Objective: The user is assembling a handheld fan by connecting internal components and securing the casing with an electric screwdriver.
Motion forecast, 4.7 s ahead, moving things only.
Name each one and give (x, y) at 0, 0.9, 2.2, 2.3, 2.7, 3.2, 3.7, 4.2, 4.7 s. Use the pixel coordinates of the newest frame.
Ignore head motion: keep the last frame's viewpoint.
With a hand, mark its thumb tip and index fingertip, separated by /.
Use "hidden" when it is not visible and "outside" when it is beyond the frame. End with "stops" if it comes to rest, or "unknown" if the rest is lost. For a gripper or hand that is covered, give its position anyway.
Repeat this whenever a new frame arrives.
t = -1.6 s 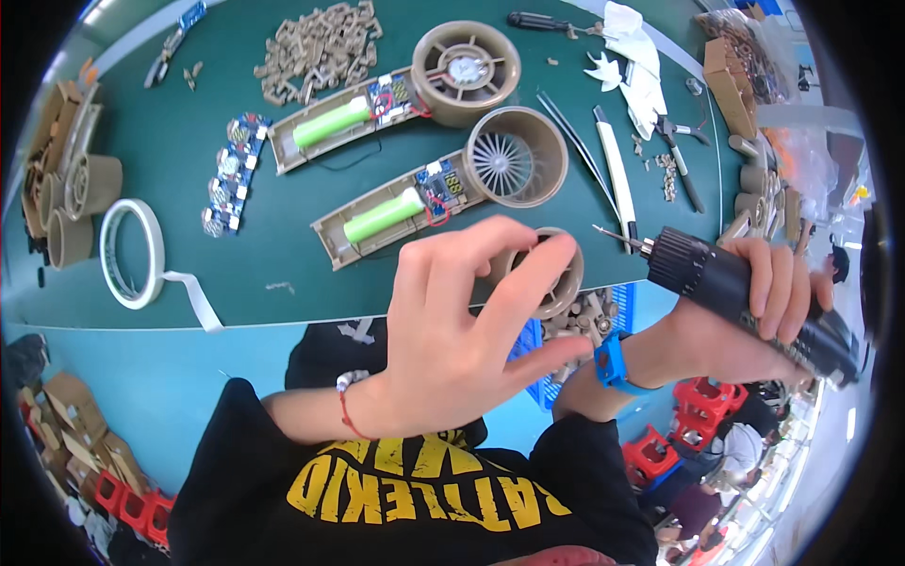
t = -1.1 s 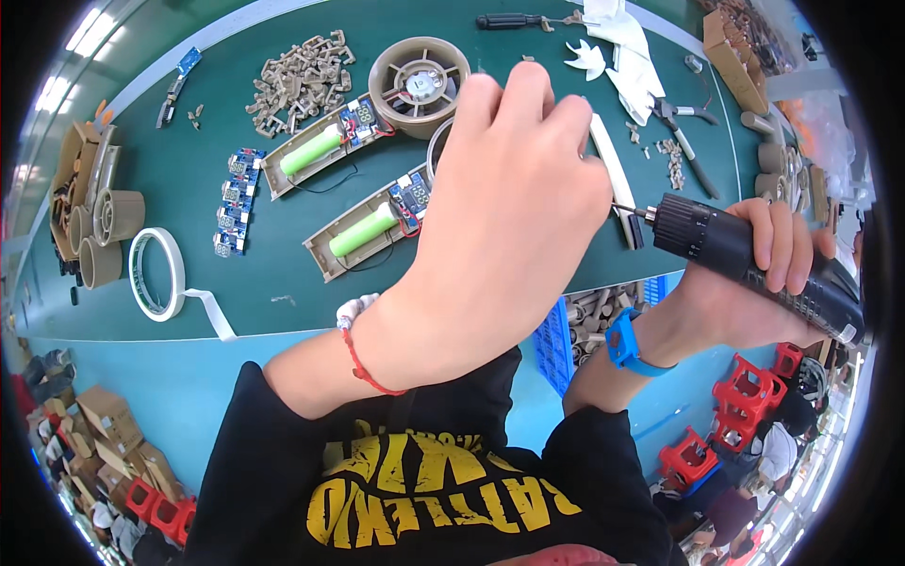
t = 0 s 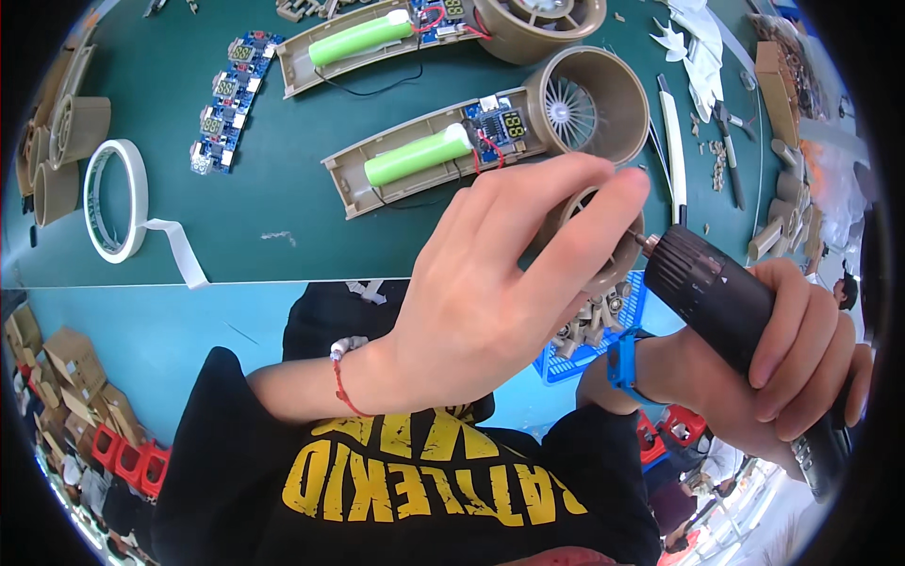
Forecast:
black electric screwdriver: (742, 333) (768, 355) (812, 360) (806, 344) (799, 337) (799, 336) (804, 317) (806, 327) (806, 326)
tan round fan housing: (594, 241) (603, 240) (586, 225) stops
left hand: (573, 274)/(627, 184) (577, 271)/(614, 209) stops

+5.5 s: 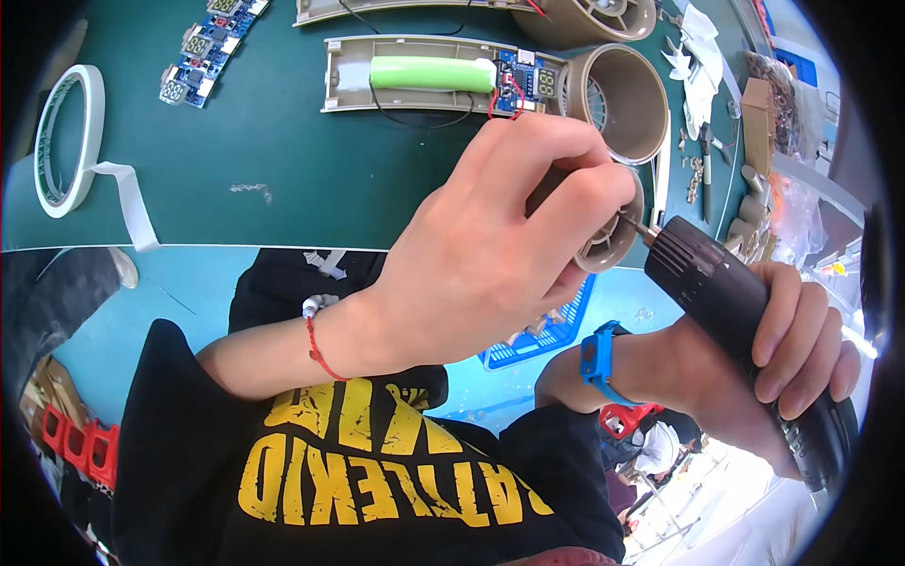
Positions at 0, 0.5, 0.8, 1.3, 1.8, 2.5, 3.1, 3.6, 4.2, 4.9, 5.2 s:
black electric screwdriver: (749, 325) (729, 322) (793, 233) (748, 143) (771, 231) stops
tan round fan housing: (594, 219) (588, 214) (576, 193) (615, 222) (586, 214) (573, 210) stops
metal tweezers: hidden (661, 157) (661, 157) (661, 157) (666, 79) (654, 232) stops
small motor with wires: hidden (588, 221) (571, 184) (575, 195) (579, 207) stops
left hand: (558, 245)/(620, 192) (550, 251)/(625, 200) (543, 242)/(604, 203) (559, 239)/(602, 191) (552, 236)/(608, 195) (542, 242)/(600, 192) stops
right hand: (794, 483)/(814, 407) (770, 492)/(812, 409) (853, 293)/(829, 184) (743, 120)/(737, 124) (640, 104)/(646, 86) (626, 241)/(640, 215) (634, 236)/(643, 220) stops

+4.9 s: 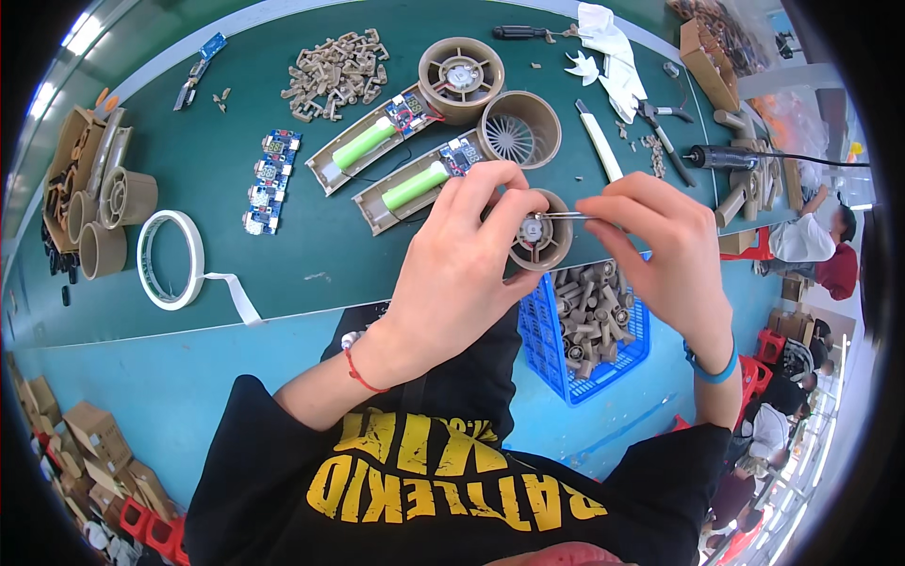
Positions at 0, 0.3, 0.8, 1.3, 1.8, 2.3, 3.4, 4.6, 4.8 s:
tan round fan housing: (536, 231) (536, 230) (536, 231) (538, 230) (535, 230) (533, 230) (534, 267) (521, 299) (526, 300)
metal tweezers: (577, 215) (570, 218) (572, 227) (569, 229) (568, 226) (606, 205) (643, 181) stops
small motor with wires: (530, 229) (530, 228) (531, 229) (533, 229) (532, 230) (532, 227) (533, 271) hidden hidden
left hand: (524, 260)/(541, 208) (526, 261)/(540, 207) (530, 260)/(537, 206) (533, 260)/(536, 214) (531, 258)/(536, 213) (529, 257)/(533, 209) (540, 326)/(545, 240) (500, 299)/(557, 248) (504, 304)/(557, 243)
right hand: (599, 230)/(591, 214) (597, 230)/(587, 213) (597, 246)/(590, 225) (588, 250)/(584, 224) (584, 244)/(581, 224) (603, 211)/(605, 196) (545, 327)/(567, 250) (517, 316)/(528, 294) (537, 289)/(552, 278)

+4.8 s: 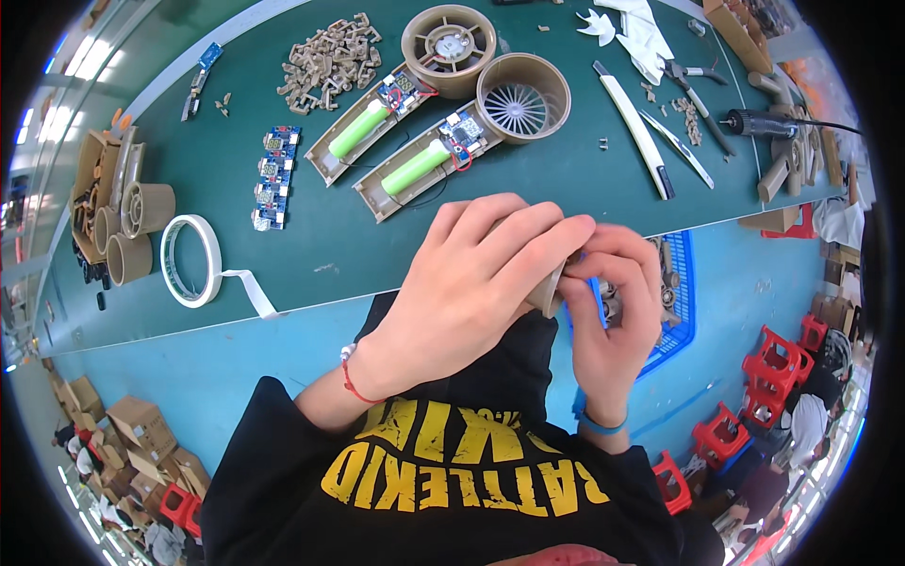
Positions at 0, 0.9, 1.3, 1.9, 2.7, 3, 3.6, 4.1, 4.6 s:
tan round fan housing: (549, 286) (559, 250) (554, 263) (537, 283) (520, 241) (501, 228) (544, 218) stops
small motor with wires: hidden (650, 50) outside outside outside outside hidden hidden hidden
small motor with wires: hidden hidden hidden hidden hidden (640, 201) (548, 217) stops
left hand: (528, 289)/(578, 222) (560, 291)/(576, 199) (551, 302)/(579, 211) (531, 320)/(565, 236) (529, 280)/(530, 186) (526, 261)/(523, 163) (549, 252)/(542, 161) (556, 253)/(548, 168) (554, 261)/(553, 205)
right hand: (564, 273)/(578, 261) (656, 37)/(653, 35) outside (757, 36)/(762, 35) unknown

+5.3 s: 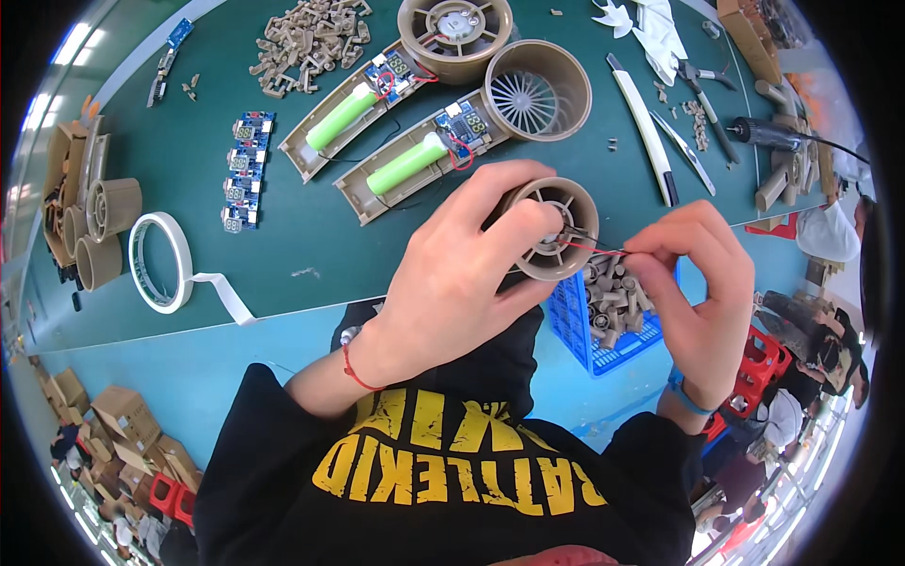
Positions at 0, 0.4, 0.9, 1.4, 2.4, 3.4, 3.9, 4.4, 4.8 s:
tan round fan housing: (553, 229) (561, 226) (556, 217) (553, 227) (535, 234) (500, 226) (527, 241) (530, 246) (534, 245)
small motor with wires: (554, 231) (562, 235) hidden hidden hidden hidden (512, 241) (520, 235) (524, 234)
left hand: (554, 262)/(557, 222) (567, 257)/(570, 203) (562, 259)/(576, 209) (555, 242)/(570, 220) (527, 234)/(548, 237) (506, 229)/(521, 214) (525, 298)/(551, 237) (537, 308)/(553, 258) (542, 306)/(559, 249)
right hand: (635, 254)/(642, 238) (601, 234)/(601, 219) (618, 226)/(603, 207) (594, 258)/(598, 208) (556, 250)/(561, 219) (541, 243)/(551, 224) (577, 269)/(587, 262) (596, 230)/(603, 230) (589, 273)/(589, 268)

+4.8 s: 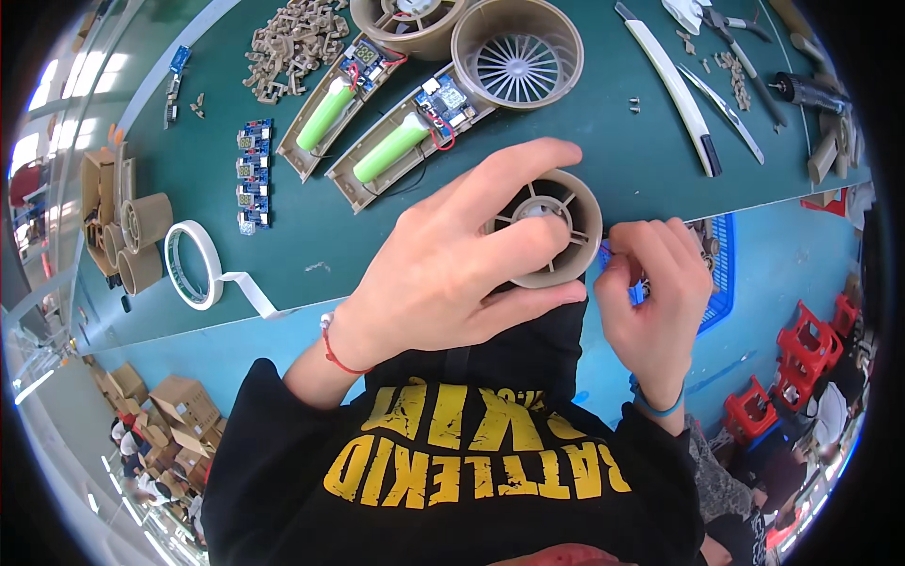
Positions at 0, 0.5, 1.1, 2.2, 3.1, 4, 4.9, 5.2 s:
black electric screwdriver: (809, 92) (809, 92) (809, 92) (809, 92) (815, 98) (796, 90) (848, 381) (845, 379)
tan round fan housing: (547, 229) (555, 209) (563, 217) (567, 207) (557, 222) (560, 224) (554, 227) (553, 226)
small motor with wires: (542, 216) (550, 206) (561, 209) (558, 204) (552, 218) (554, 220) (545, 218) (544, 223)
left hand: (562, 297)/(571, 235) (556, 281)/(566, 247) (563, 265)/(566, 213) (580, 247)/(553, 143) (567, 270)/(562, 147) (573, 273)/(567, 145) (599, 285)/(626, 260) (591, 296)/(616, 267)
right hand: (622, 257)/(620, 252) (601, 276)/(599, 273) (582, 272)/(585, 237) (638, 197)/(636, 157) unknown

